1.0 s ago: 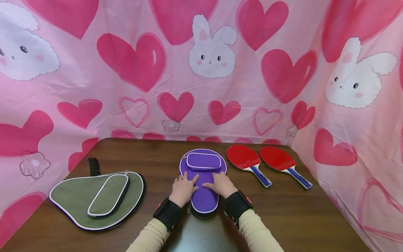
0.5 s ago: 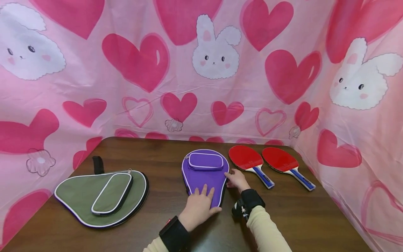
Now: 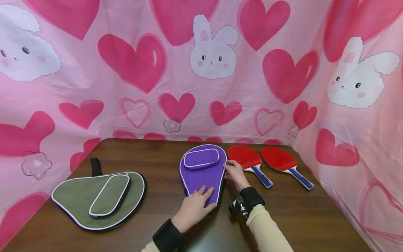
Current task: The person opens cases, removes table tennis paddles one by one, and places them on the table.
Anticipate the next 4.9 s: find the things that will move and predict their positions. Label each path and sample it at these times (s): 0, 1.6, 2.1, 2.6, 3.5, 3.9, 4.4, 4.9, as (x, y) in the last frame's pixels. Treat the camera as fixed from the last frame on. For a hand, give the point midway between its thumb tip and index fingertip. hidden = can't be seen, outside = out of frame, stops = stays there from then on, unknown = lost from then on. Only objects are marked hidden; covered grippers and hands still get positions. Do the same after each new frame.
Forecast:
purple paddle case: (203, 174) (179, 182) stops
orange paddle with purple handle: hidden (207, 173) (207, 173) (207, 173) (209, 171) (220, 163) (274, 173) (306, 201)

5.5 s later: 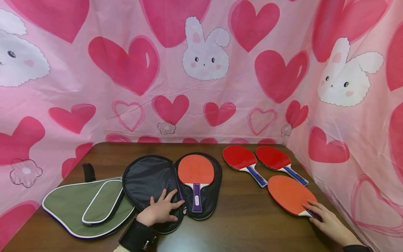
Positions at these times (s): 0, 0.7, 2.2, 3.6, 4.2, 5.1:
orange paddle with purple handle: (196, 178) (196, 178) (196, 176) (227, 187) (254, 202) (252, 203)
right hand: (304, 216) (306, 212) (187, 183) (226, 200) (254, 214) (250, 205)

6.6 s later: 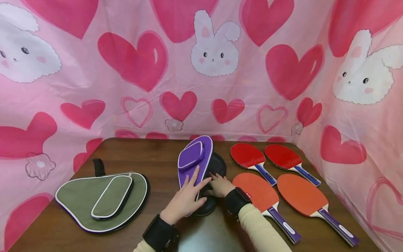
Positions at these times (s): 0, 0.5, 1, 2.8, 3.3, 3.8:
left hand: (205, 189) (211, 192) (208, 202) (171, 178) unknown

